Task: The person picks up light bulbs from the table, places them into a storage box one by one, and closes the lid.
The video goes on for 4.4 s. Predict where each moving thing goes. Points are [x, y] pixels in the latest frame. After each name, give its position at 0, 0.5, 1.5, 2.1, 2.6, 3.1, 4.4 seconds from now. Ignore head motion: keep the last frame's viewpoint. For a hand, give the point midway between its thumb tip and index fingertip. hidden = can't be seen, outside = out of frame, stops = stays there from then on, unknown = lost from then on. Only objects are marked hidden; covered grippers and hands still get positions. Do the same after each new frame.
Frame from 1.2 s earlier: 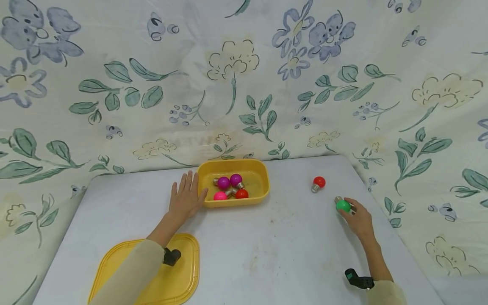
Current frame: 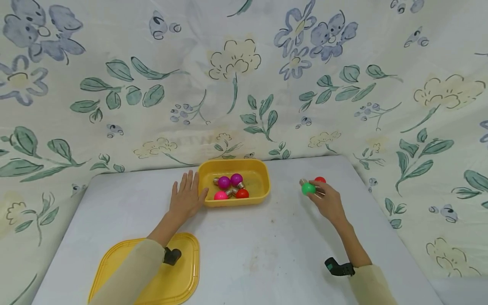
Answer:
green light bulb: [308, 188] [284, 178] [253, 177] [251, 182] [250, 185] stops
right hand: [295, 188] [271, 178] [240, 177] [237, 183] [237, 185] [238, 187] [261, 175]

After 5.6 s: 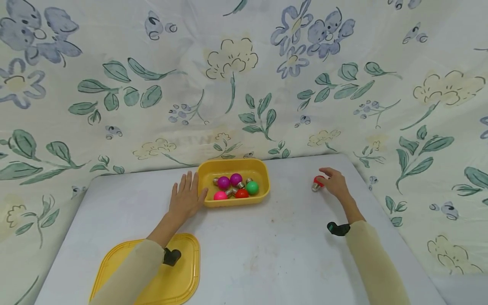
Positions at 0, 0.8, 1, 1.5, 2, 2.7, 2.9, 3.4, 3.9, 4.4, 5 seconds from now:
red light bulb: [318, 182] [320, 182] [318, 183] [305, 172] [283, 165] [259, 165] [257, 165] [252, 166] stops
right hand: [306, 174] [307, 180] [305, 180] [292, 171] [271, 164] [246, 165] [243, 165] [238, 165] stops

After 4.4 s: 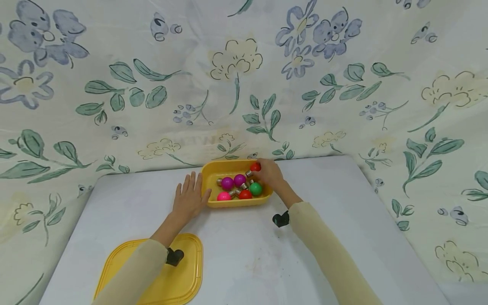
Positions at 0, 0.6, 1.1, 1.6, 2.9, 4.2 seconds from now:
right hand: [241, 168] [240, 169] [239, 172] [239, 174] [237, 174] [221, 213]

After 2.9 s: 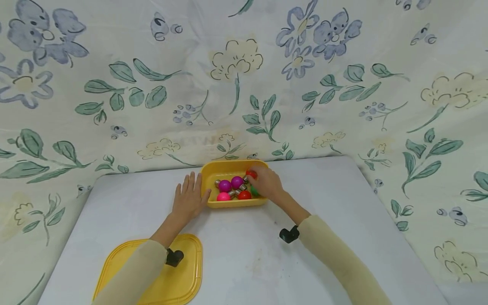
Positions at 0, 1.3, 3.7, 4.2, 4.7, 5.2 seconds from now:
yellow box lid: [149, 274] [149, 274] [162, 268] [174, 264] [191, 254] [207, 235]
right hand: [236, 175] [221, 214] [198, 251] [207, 241] [219, 228] [234, 212]

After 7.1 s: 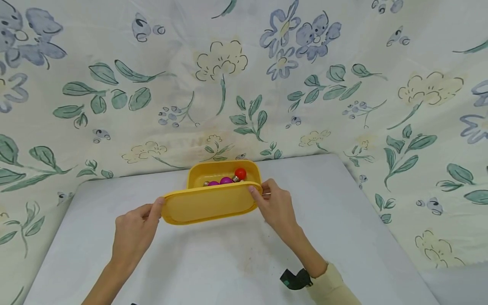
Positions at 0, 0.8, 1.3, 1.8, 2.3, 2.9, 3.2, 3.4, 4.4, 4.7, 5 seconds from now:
yellow box lid: [211, 203] [213, 200] [216, 194] [216, 190] [217, 189] [218, 189] [219, 189] [219, 191] [221, 190] stops
left hand: [152, 203] [154, 200] [155, 197] [155, 194] [159, 194] [162, 196] [163, 195] [165, 196] [169, 198] [168, 198] [171, 195]
right hand: [241, 188] [243, 188] [246, 184] [245, 182] [247, 179] [249, 179] [249, 180] [249, 183] stops

